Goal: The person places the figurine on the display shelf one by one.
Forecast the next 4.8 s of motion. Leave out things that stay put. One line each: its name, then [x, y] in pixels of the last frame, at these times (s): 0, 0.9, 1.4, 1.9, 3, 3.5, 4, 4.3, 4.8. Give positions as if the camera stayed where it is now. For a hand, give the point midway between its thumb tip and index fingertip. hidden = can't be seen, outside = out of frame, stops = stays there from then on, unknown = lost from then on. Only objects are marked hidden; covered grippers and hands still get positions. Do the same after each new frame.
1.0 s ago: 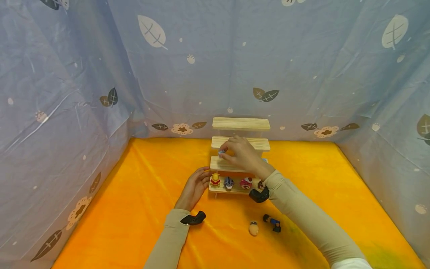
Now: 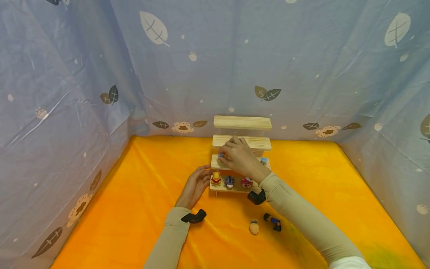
right hand: [220, 158] [219, 158] [223, 153] [238, 150] [267, 189] [260, 206] [257, 216] [255, 221] [252, 227]

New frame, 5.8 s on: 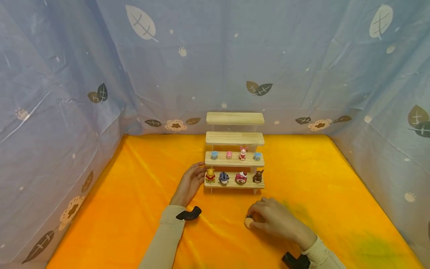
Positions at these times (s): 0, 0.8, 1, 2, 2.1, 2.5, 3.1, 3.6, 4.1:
beige round-headed figurine: [249, 222] [250, 220] [250, 218] [251, 214] [250, 214] [251, 213] [253, 202] [253, 190] [262, 168]
right hand: [249, 223] [248, 223] [248, 220] [250, 218] [249, 218] [248, 215] [251, 205] [252, 191] [263, 169]

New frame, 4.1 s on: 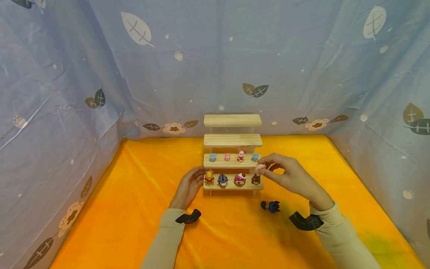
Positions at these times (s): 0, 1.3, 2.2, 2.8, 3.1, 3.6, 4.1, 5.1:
beige round-headed figurine: [260, 169] [263, 135] [258, 127] [256, 129] [255, 131] [255, 134] stops
right hand: [261, 170] [262, 134] [258, 126] [256, 128] [255, 130] [255, 132] [254, 133] [274, 139]

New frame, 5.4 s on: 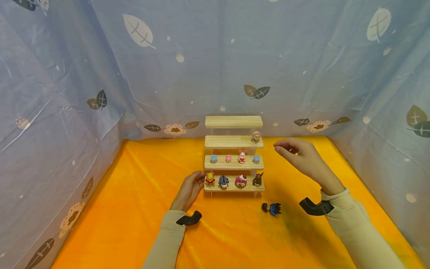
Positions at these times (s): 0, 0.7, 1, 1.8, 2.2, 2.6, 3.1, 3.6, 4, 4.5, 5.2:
black-haired toy figure in blue top: [271, 208] [271, 208] [271, 208] [270, 209] [271, 208] [273, 211] [276, 209] [272, 208] [269, 205] [267, 202] [263, 194]
right hand: [277, 149] [277, 186] [275, 195] [270, 206] [269, 209] [272, 214] [274, 215] [268, 210] [267, 204] [265, 199] [263, 189]

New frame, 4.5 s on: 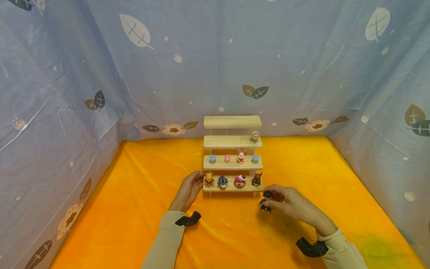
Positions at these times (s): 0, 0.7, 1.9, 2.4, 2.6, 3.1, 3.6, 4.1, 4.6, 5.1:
black-haired toy figure in blue top: [266, 202] [262, 194] [256, 159] [254, 140] [253, 133] [245, 124] [238, 122] [229, 126] [225, 133] [223, 136]
right hand: [265, 199] [262, 188] [258, 154] [257, 135] [255, 128] [247, 117] [239, 115] [231, 120] [225, 128] [223, 131]

